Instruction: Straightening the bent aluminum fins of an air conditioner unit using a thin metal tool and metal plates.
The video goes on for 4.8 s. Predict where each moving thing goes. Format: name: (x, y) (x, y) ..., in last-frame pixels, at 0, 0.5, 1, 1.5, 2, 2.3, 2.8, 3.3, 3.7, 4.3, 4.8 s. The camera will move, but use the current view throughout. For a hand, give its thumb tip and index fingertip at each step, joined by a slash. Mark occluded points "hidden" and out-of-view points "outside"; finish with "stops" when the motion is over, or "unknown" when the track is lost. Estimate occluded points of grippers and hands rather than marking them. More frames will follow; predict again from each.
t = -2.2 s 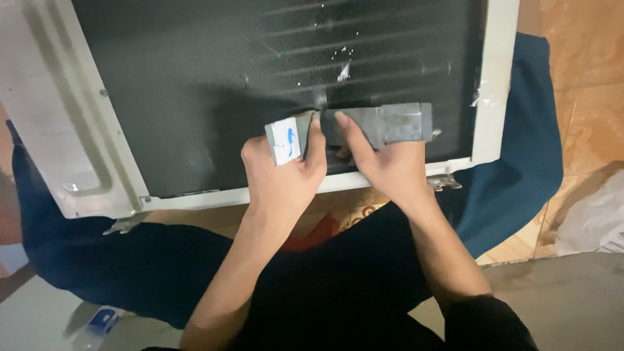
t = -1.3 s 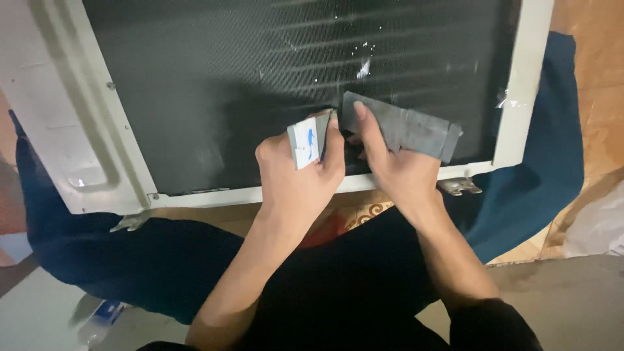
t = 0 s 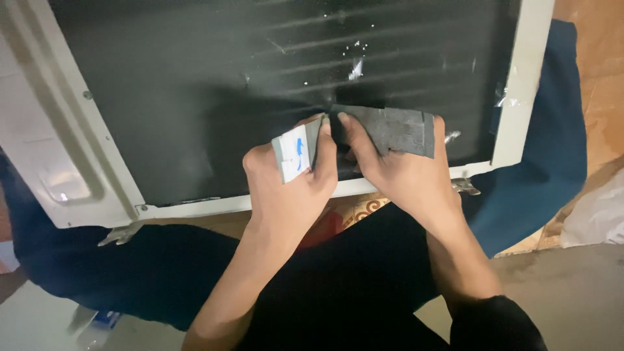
metal plate with white and blue label: (298, 149) (300, 147) (296, 147) (298, 148) (304, 146) (303, 149) (269, 154) (286, 158) (287, 160) (291, 159) (274, 157)
gray metal plate: (385, 130) (375, 141) (393, 138) (390, 136) (404, 135) (450, 125) (410, 133) (403, 135) (402, 135) (403, 137) (396, 144)
left hand: (328, 127)/(321, 130) (325, 128)/(324, 126) (324, 128)/(324, 122) (326, 128)/(326, 128) (328, 129)/(328, 129) (326, 131)/(326, 142) (305, 140)/(302, 136) (316, 140)/(315, 134) (317, 141)/(314, 125) (319, 138)/(316, 124) (310, 133)/(307, 115)
right hand: (347, 115)/(354, 151) (346, 129)/(343, 123) (354, 127)/(352, 138) (354, 122)/(353, 142) (356, 129)/(355, 140) (398, 106)/(398, 118) (367, 123)/(372, 124) (361, 127)/(365, 131) (361, 126)/(364, 134) (360, 128)/(366, 131) (355, 131)/(357, 142)

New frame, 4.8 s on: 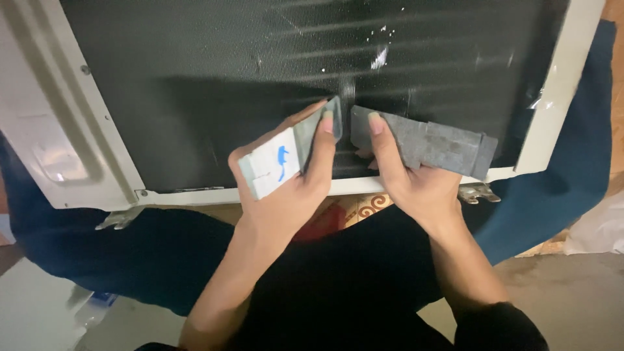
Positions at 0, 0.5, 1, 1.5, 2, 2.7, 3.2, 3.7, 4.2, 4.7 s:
metal plate with white and blue label: (288, 151) (277, 160) (275, 160) (278, 163) (297, 159) (306, 158) (309, 157) (315, 157) (309, 153) (308, 155)
gray metal plate: (423, 143) (422, 179) (416, 177) (417, 173) (445, 167) (444, 167) (432, 154) (431, 151) (421, 138) (415, 140)
left hand: (330, 126)/(327, 105) (311, 131)/(306, 111) (310, 133)/(304, 114) (313, 135)/(306, 117) (335, 133)/(333, 116) (340, 137)/(338, 119) (339, 135)/(337, 117) (344, 137)/(342, 118) (342, 132)/(338, 117) (340, 134)/(338, 119)
right hand: (378, 126)/(378, 137) (388, 149)/(382, 165) (380, 146)/(383, 166) (377, 140)/(381, 150) (400, 137)/(397, 137) (394, 139)/(401, 131) (384, 138)/(393, 131) (382, 135)/(384, 141) (378, 128)/(382, 137) (374, 127)/(377, 136)

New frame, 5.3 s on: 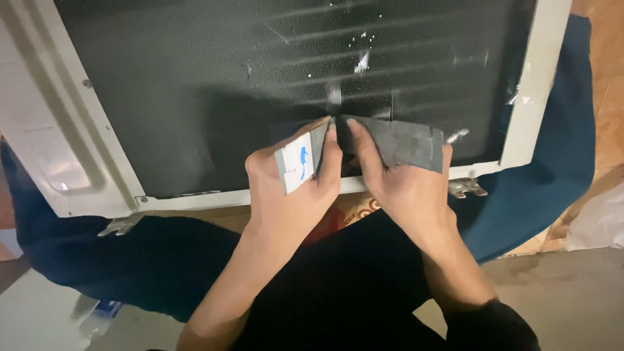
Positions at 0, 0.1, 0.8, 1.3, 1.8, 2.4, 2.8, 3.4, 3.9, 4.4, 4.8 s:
metal plate with white and blue label: (301, 157) (302, 158) (325, 155) (338, 145) (269, 161) (283, 151) (288, 150) (291, 151) (291, 153) (288, 159) (288, 161)
gray metal plate: (392, 143) (390, 148) (406, 141) (427, 140) (454, 120) (426, 131) (411, 133) (408, 133) (403, 133) (392, 139) (399, 137)
left hand: (329, 137)/(327, 124) (330, 137)/(328, 123) (347, 137)/(349, 124) (349, 130)/(346, 127) (302, 140)/(299, 131) (316, 131)/(312, 121) (323, 132)/(319, 117) (320, 132)/(317, 114) (322, 133)/(319, 119) (319, 139)/(314, 123) (319, 144)/(316, 125)
right hand: (357, 127)/(360, 136) (354, 131)/(358, 135) (363, 131)/(361, 145) (376, 123)/(367, 160) (424, 104)/(433, 92) (376, 123)/(398, 97) (370, 126)/(395, 103) (365, 127)/(388, 105) (361, 127)/(378, 116) (353, 117)/(363, 135) (356, 117)/(365, 121)

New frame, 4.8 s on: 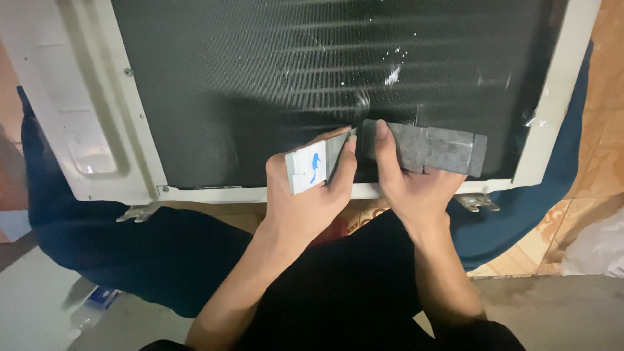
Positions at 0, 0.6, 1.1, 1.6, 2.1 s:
metal plate with white and blue label: (317, 163) (321, 165) (326, 166) (338, 159) (342, 156)
left hand: (349, 148)/(347, 131) (351, 150)/(349, 132) (355, 147)/(351, 131) (355, 140)/(352, 127) (356, 137)/(352, 126)
right hand: (384, 127)/(392, 130) (385, 129)/(393, 134) (384, 129)/(394, 131) (382, 128)/(386, 141) (383, 127)/(388, 133)

